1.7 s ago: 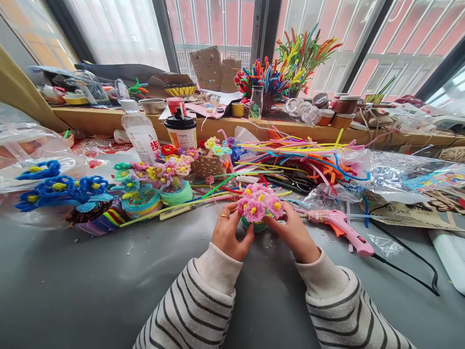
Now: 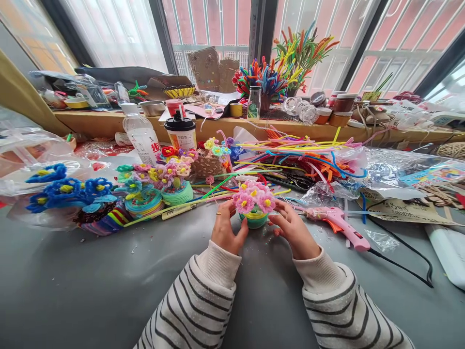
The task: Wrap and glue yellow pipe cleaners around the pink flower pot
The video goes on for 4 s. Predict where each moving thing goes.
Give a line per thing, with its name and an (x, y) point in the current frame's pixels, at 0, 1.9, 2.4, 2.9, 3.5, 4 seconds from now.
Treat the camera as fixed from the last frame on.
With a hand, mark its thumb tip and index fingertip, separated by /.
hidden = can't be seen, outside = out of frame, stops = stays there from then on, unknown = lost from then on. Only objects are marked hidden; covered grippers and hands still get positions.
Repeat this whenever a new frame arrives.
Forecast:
green pot with pink pipe-cleaner flowers: (254, 204) (242, 207) stops
yellow pipe cleaner: hidden (299, 143) (312, 116) (319, 107) (326, 102) (322, 117)
right hand: (269, 214)/(270, 201) (290, 144)/(291, 140) (300, 126)/(301, 122) (308, 109)/(306, 116) (295, 108)/(291, 115) (313, 117)/(309, 122)

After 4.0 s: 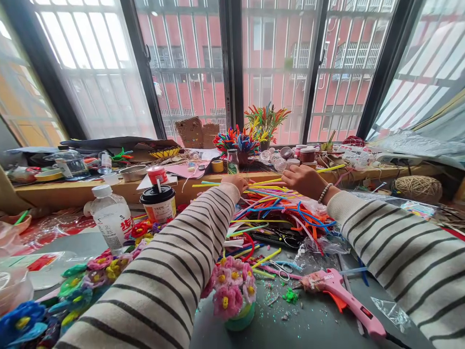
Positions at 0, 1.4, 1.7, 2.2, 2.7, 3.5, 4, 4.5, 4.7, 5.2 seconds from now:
green pot with pink pipe-cleaner flowers: (233, 292) (233, 292) (233, 292) (233, 292) (233, 292) (246, 291) (246, 293) stops
yellow pipe cleaner: (294, 177) (383, 228) (380, 330) (333, 309) (331, 294) (325, 286) (312, 278) (308, 290) (292, 280) outside
right hand: (286, 179)/(285, 181) (349, 235)/(343, 231) outside (292, 322)/(289, 317) (287, 298)/(285, 291) (280, 295)/(278, 288) (272, 294)/(271, 296) (303, 302)/(306, 334) outside outside

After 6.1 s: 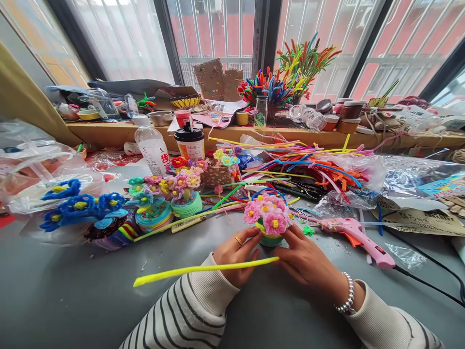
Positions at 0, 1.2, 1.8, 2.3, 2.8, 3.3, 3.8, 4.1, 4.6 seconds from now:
yellow pipe cleaner: (214, 268) (214, 283) (240, 299) (360, 204) (365, 233) (353, 214) (348, 209) (338, 207) (307, 204)
left hand: (256, 252)/(264, 236) (251, 247)/(264, 234) (254, 250)/(269, 235) (259, 246)/(271, 236) (277, 254)/(284, 247) (262, 238)/(266, 234) (267, 237)/(276, 234) (272, 239)/(276, 237) (273, 240)/(274, 238)
right hand: (276, 259)/(280, 264) (278, 260)/(280, 264) (283, 255)/(281, 256) (327, 225)/(316, 228) (312, 242)/(303, 239) (304, 223)/(299, 222) (300, 221)/(295, 222) (300, 217)/(293, 220) (296, 209)/(292, 212)

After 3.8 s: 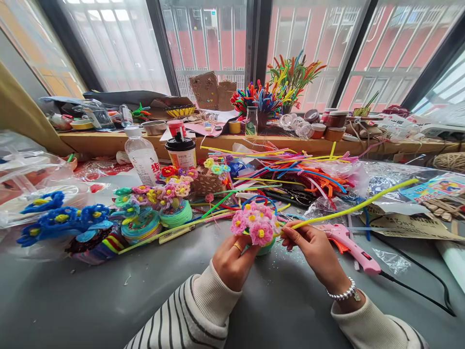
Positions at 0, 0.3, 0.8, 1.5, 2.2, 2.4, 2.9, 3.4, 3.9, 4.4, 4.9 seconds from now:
yellow pipe cleaner: (331, 216) (322, 214) (294, 212) (282, 199) (270, 196) (273, 193) (281, 199) (274, 199) (271, 195) (266, 194) (266, 195)
left hand: (254, 247)/(263, 243) (259, 249)/(262, 246) (261, 249)/(262, 247) (255, 248)/(261, 246) (254, 248)/(261, 246) (252, 245)/(258, 241) (246, 241)/(255, 235) (251, 252)/(257, 239) (249, 252)/(257, 239) (251, 257)/(257, 239) (253, 263)/(257, 238)
right hand: (286, 230)/(282, 230) (286, 225)/(281, 228) (282, 217)/(280, 220) (273, 213)/(269, 216) (270, 215)/(267, 216) (271, 215)/(269, 218) (272, 220)/(274, 223) (271, 214)/(269, 217) stops

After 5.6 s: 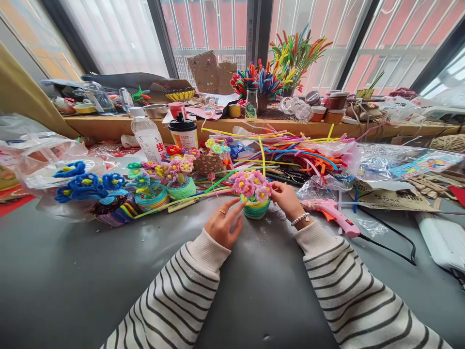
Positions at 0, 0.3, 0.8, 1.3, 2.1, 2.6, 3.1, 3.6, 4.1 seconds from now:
yellow pipe cleaner: (264, 171) (275, 173) (281, 175) (280, 176) (280, 171) stops
left hand: (241, 218)/(246, 202) (247, 210)/(245, 194) (249, 202)/(250, 197) (250, 202)/(252, 195) (252, 201)/(257, 191) (253, 201)/(257, 192) (253, 204)/(253, 199) stops
right hand: (264, 189)/(263, 190) (269, 183)/(267, 185) (277, 177)/(276, 181) (275, 180)/(275, 183) (274, 181)/(272, 183) (273, 181)/(272, 183) (270, 180)/(270, 182) (271, 184)/(271, 185) (271, 184)/(271, 185)

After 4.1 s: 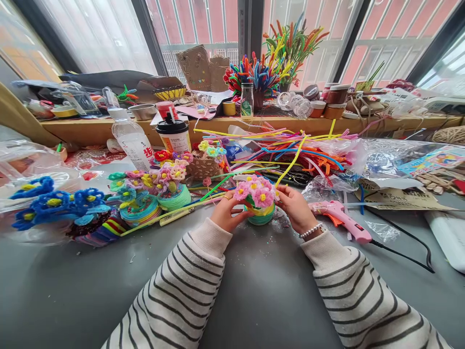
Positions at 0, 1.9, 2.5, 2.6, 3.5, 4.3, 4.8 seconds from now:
yellow pipe cleaner: (282, 176) (245, 243) (204, 201) (206, 200) (203, 210) stops
pink hot glue gun: (339, 214) (339, 214) (331, 209) (330, 208) (311, 200) (307, 203) (307, 203)
left hand: (255, 214)/(252, 206) (264, 286)/(279, 294) (195, 212)/(196, 200) (199, 210)/(202, 199) (250, 228)/(261, 218) (258, 228)/(261, 216) (253, 226)/(260, 222)
right hand: (273, 189)/(273, 189) (260, 296)/(249, 295) (321, 216)/(337, 217) (326, 214)/(336, 216) (306, 212)/(318, 198) (305, 216)/(311, 203) (306, 217)/(313, 204)

